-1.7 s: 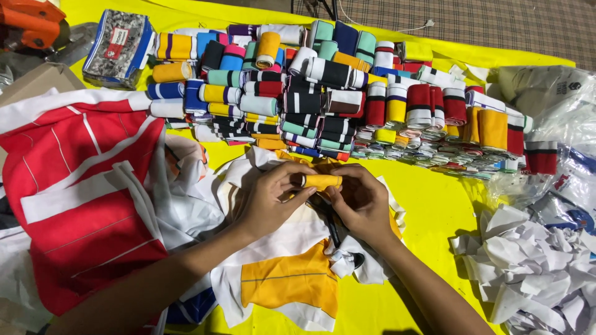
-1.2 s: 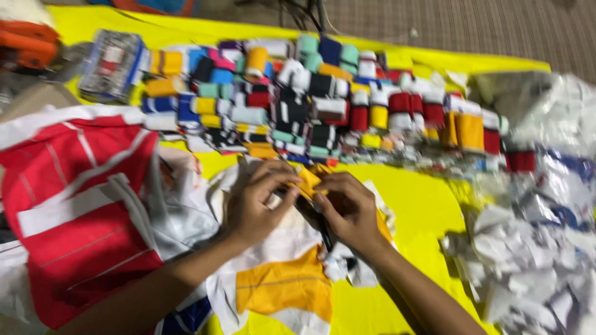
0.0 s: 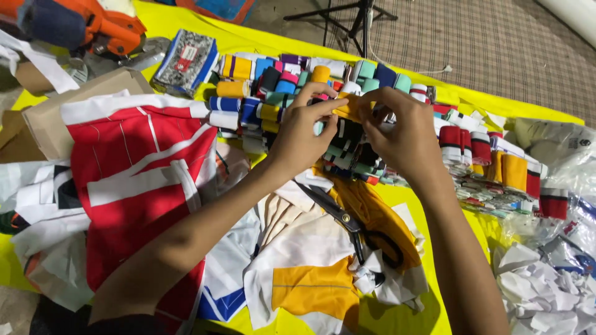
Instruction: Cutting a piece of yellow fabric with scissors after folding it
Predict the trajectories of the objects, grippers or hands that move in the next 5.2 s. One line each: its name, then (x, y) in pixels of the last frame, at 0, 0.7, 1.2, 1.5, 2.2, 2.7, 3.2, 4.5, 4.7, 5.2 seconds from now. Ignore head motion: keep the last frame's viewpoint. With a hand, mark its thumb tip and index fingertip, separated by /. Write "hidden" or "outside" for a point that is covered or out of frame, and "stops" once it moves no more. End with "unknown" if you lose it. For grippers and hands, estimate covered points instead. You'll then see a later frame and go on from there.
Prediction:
black tailor's scissors with cloth-wrapped handle: (346, 221) (346, 221) (346, 221) (350, 220) (348, 221) (370, 236) (378, 225) (373, 218) stops
yellow pinstriped fabric with white edges: (326, 240) (326, 240) (326, 240) (326, 240) (326, 231) (328, 227) (329, 230) (327, 226) (326, 225) (331, 222)
left hand: (335, 116)/(348, 99) (338, 134)/(354, 113) (347, 145)/(364, 127) (334, 196)/(340, 183) (316, 177)/(316, 177) (291, 162)/(295, 160) (332, 224)/(335, 198) (336, 238)/(353, 217) (334, 217)/(338, 206) (317, 198)/(323, 191)
right hand: (363, 118)/(358, 104) (364, 124)/(364, 114) (370, 162)/(374, 139) (365, 244)/(369, 221) (369, 276)/(371, 240) (415, 278)/(380, 241) (387, 270)/(387, 261) (373, 260)/(377, 260) (371, 261)/(377, 262) (371, 256)/(371, 262)

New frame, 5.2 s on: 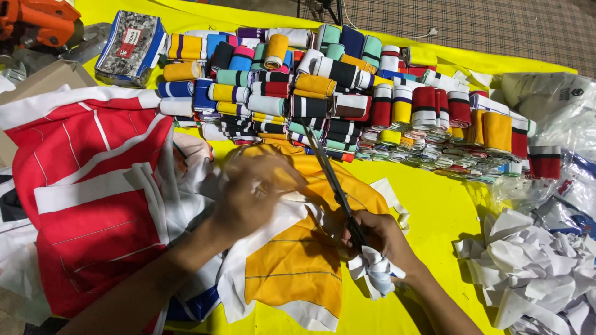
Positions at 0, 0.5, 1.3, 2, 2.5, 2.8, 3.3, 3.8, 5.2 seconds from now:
black tailor's scissors with cloth-wrapped handle: (342, 200) (354, 192) (344, 197) (365, 168) (371, 186) (376, 178) (377, 168) (385, 171) (391, 167)
yellow pinstriped fabric with white edges: (298, 205) (289, 202) (286, 196) (290, 205) (299, 200) (294, 196) (298, 194) (302, 193) (290, 201)
left hand: (281, 181)/(282, 172) (252, 172)/(259, 162) (317, 217)/(313, 217) (327, 261)/(300, 261) (309, 182)/(315, 200) (321, 202)/(318, 199) (317, 216)/(319, 206) (333, 229)/(328, 225) (346, 238)/(353, 230)
right hand: (345, 237)/(347, 243) (356, 235)/(350, 235) (334, 245)/(342, 223) (353, 209)/(362, 207) (366, 229)/(376, 218) (363, 219)/(374, 205) (365, 218)/(365, 215) (372, 218)/(374, 215) (367, 211)/(370, 205)

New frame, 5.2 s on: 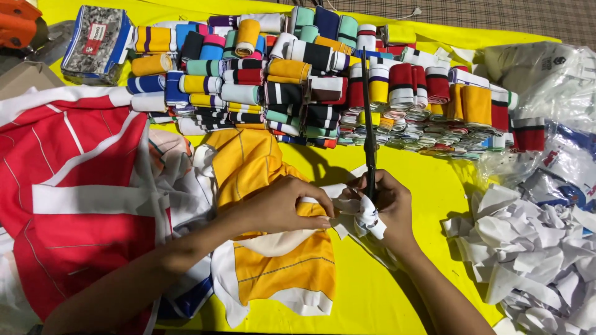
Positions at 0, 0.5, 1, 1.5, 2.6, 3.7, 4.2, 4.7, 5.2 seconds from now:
black tailor's scissors with cloth-wrapped handle: (370, 149) (369, 151) (362, 203) (367, 220) (364, 217) stops
yellow pinstriped fabric with white edges: (270, 191) (276, 197) (262, 191) (256, 199) (266, 209) (266, 208) (264, 211) (265, 210) (262, 205)
left hand: (328, 224)/(335, 215) (323, 220)/(335, 192) (287, 187)/(304, 164) (284, 194)/(304, 168) (297, 206)/(322, 181) (299, 204)/(323, 174) (298, 206)/(324, 174) (300, 205)/(325, 178) (292, 194)/(301, 168)
right hand: (350, 196)/(353, 189) (353, 193)/(357, 186) (386, 239)/(388, 242) (394, 244)/(398, 251) (392, 258)/(390, 249) (386, 252)/(396, 253) (384, 252)/(391, 248) (401, 256)/(393, 255) (388, 247)/(399, 250)

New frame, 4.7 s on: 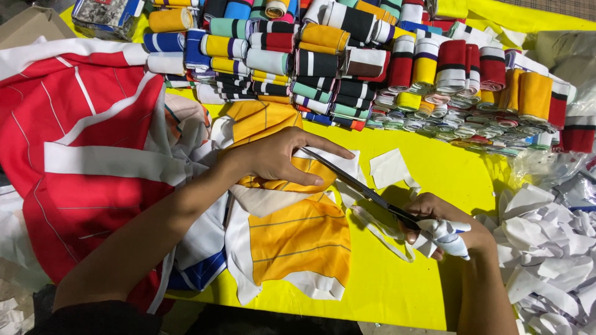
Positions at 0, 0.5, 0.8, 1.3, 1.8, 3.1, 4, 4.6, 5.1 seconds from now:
yellow pinstriped fabric with white edges: (285, 185) (284, 180) (286, 172) (284, 179) (285, 180) (282, 176) stops
left hand: (323, 183)/(351, 157) (318, 171)/(329, 144) (317, 154)/(324, 143) (311, 170)/(328, 155) (317, 165)/(335, 160) (305, 162)/(320, 152) (308, 153)/(322, 151) (307, 154)/(320, 151) (306, 158)/(320, 154)
right hand: (420, 245)/(411, 243) (409, 235)/(418, 239) (414, 234)/(422, 238) (422, 219)/(422, 239) (412, 210)/(403, 228) (415, 211)/(406, 227) (413, 213)/(405, 228) (412, 216)/(407, 230) (409, 222)/(405, 235)

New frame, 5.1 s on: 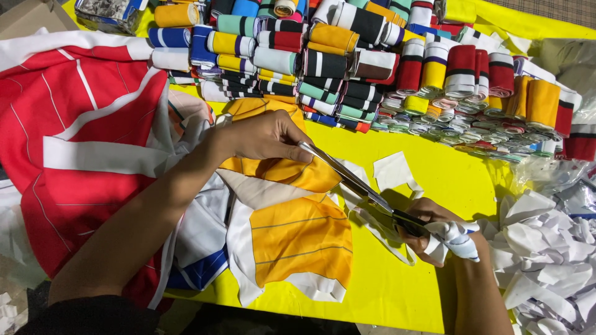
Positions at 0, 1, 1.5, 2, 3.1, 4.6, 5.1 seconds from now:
yellow pinstriped fabric with white edges: (285, 175) (284, 175) (284, 176) (283, 176) (286, 163) (283, 178) (282, 178)
left hand: (310, 159)/(324, 155) (312, 161)/(325, 156) (306, 162)/(320, 156) (308, 162)/(322, 155) (316, 138)/(319, 127) (312, 172)/(319, 164) (313, 175)/(318, 167)
right hand: (411, 225)/(406, 238) (407, 228)/(404, 239) (401, 230)/(400, 240) (403, 234)/(402, 243) (400, 233)/(402, 238) (398, 246)/(403, 247) (400, 237)/(402, 244)

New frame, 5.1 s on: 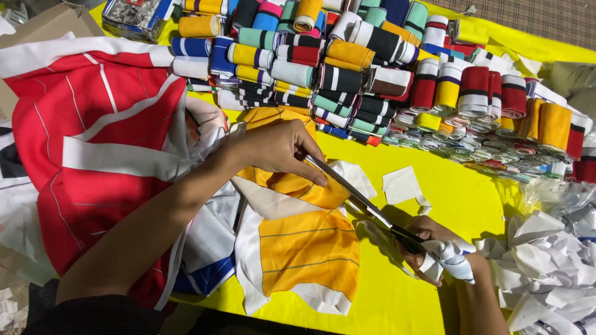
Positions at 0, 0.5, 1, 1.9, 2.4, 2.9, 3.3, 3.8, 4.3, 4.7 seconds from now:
black tailor's scissors with cloth-wrapped handle: (380, 217) (379, 219) (377, 219) (382, 178) (381, 156) (438, 167) (398, 160) (400, 168) (420, 171) (431, 171)
yellow pinstriped fabric with white edges: (293, 186) (294, 188) (292, 188) (299, 192) (297, 193) (318, 188) (319, 178) (322, 176) (323, 181) (319, 185)
left hand: (324, 185)/(330, 178) (324, 186)/(331, 176) (323, 186)/(330, 177) (305, 240)/(319, 203) (296, 217)/(302, 222) (340, 250)/(336, 212) (337, 189)/(346, 182) (314, 195)/(323, 177) (285, 206)/(295, 195) (342, 206)/(338, 175)
right hand: (407, 252)/(408, 258) (405, 262)/(410, 266) (399, 262)/(407, 267) (370, 230)/(365, 217) (360, 206)/(373, 205) (408, 215)/(411, 200) (387, 208)/(397, 207) (383, 213)/(387, 215) (387, 213)/(392, 213) (387, 216)/(398, 218)

